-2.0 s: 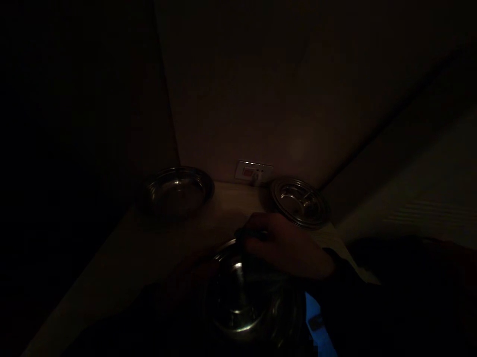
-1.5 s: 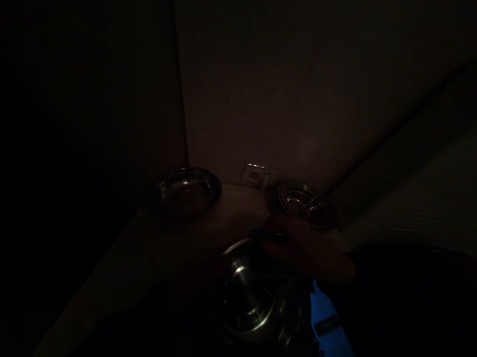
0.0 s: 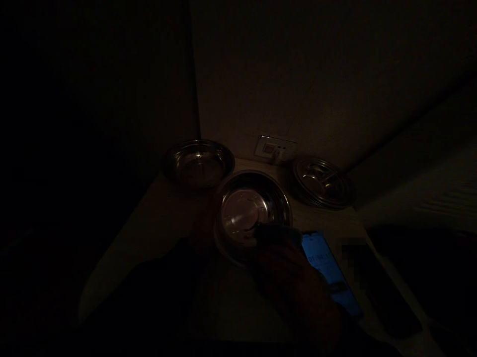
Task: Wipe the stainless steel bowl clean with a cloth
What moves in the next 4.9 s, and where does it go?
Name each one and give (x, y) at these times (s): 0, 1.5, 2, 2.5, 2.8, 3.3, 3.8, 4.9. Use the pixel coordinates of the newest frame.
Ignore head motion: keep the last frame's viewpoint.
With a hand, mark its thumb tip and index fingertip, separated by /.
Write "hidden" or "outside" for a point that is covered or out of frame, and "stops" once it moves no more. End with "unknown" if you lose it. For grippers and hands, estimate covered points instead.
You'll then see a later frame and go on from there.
dark green cloth: (274, 240) (262, 246) (263, 241) (264, 239) (272, 236) (259, 241) (265, 239) (279, 234)
right hand: (261, 269)/(247, 259) (245, 273)/(233, 260) (254, 266)/(241, 253) (246, 265)/(231, 252) (254, 267)/(238, 255) (246, 262)/(230, 254) (245, 264)/(231, 256) (270, 267)/(253, 256)

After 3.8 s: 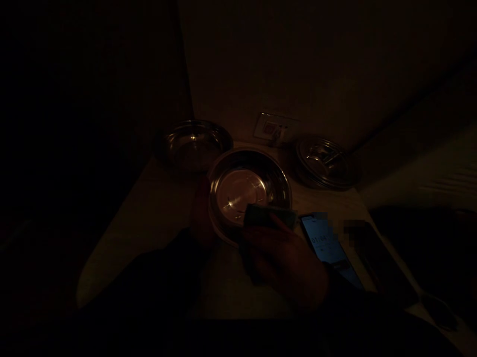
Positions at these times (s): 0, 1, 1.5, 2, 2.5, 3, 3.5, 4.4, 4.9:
dark green cloth: (268, 221) (283, 216) (281, 219) (282, 220) (281, 218) (267, 224) (267, 226) (264, 226) (270, 225)
left hand: (208, 179)/(230, 182) (222, 188)/(227, 179) (220, 189)/(220, 179) (215, 179)/(232, 174) (221, 182)/(231, 178) (222, 187)/(229, 180) unknown
right hand: (247, 247)/(232, 240) (273, 249)/(255, 239) (266, 252)/(249, 240) (276, 256)/(257, 243) (274, 250)/(257, 239) (243, 245)/(230, 233) (253, 252)/(238, 240) (243, 253)/(231, 238) (250, 256)/(235, 240)

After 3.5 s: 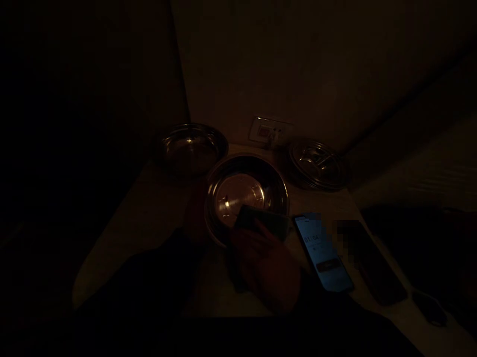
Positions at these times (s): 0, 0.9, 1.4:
right hand: (247, 250)/(232, 238) (237, 251)/(226, 237) (244, 254)/(230, 239)

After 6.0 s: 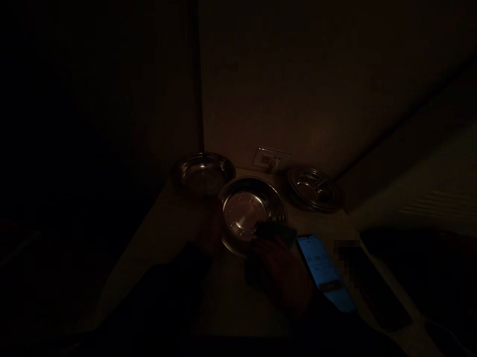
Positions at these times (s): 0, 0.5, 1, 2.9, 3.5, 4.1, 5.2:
stainless steel bowl: hidden (250, 214) (250, 215) (247, 256) (256, 259) stops
dark green cloth: (274, 236) (263, 239) (263, 242) (318, 237) (370, 303) outside (370, 337)
right hand: (261, 261)/(251, 247) (228, 249)/(220, 240) (234, 258)/(227, 242) (329, 210)/(315, 207) (393, 267)/(355, 247) outside/(448, 338) outside/(392, 296)

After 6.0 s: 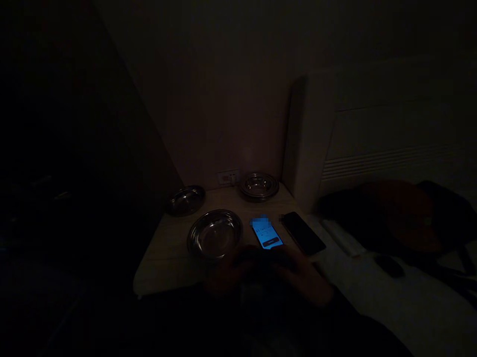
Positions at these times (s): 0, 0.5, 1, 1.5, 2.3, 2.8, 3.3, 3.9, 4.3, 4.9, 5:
stainless steel bowl: (215, 235) (215, 236) (212, 235) (230, 244) (213, 230) (210, 225) (212, 219) (207, 216) stops
dark green cloth: (262, 264) (278, 261) (266, 256) (254, 242) (217, 227) (215, 218) (219, 212) (214, 201) (212, 202) (205, 201) (205, 201)
left hand: (253, 259)/(254, 247) (225, 260)/(230, 250) (204, 237)/(209, 233) (215, 254)/(223, 244) (202, 247)/(208, 244) (199, 240)/(204, 238) (199, 232)/(203, 230) (200, 227)/(204, 223) (204, 225)/(209, 224) (199, 226)/(208, 225) (198, 225)/(207, 224)
right hand: (274, 264)/(269, 250) (284, 256)/(284, 249) (281, 253)/(277, 247) (259, 252)/(256, 229) (216, 247)/(210, 229) (219, 240)/(207, 221) (227, 232)/(214, 215) (219, 219)/(206, 203) (218, 222)/(204, 208) (208, 219)/(197, 210) (208, 217)/(198, 206)

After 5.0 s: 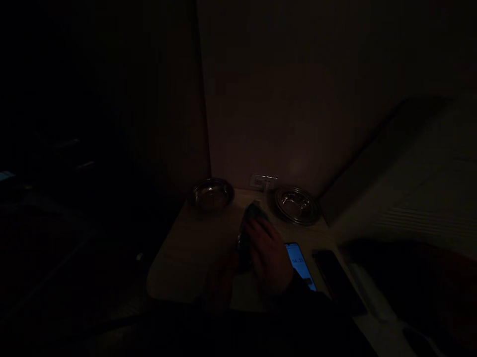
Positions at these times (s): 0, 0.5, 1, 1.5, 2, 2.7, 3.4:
dark green cloth: (253, 224) (257, 227) (256, 234) (255, 229) (258, 230) (251, 225) (251, 220)
left hand: (238, 250)/(243, 244) (236, 250)/(237, 243) (233, 249)/(236, 244) (237, 252)/(241, 247) (240, 258)/(243, 252) (232, 254)/(233, 245) (232, 253)/(232, 243)
right hand: (254, 248)/(243, 228) (253, 240)/(253, 217) (259, 259)/(250, 239) (255, 255)/(244, 234) (256, 254)/(243, 236) (248, 253)/(236, 236) (251, 243)/(240, 227)

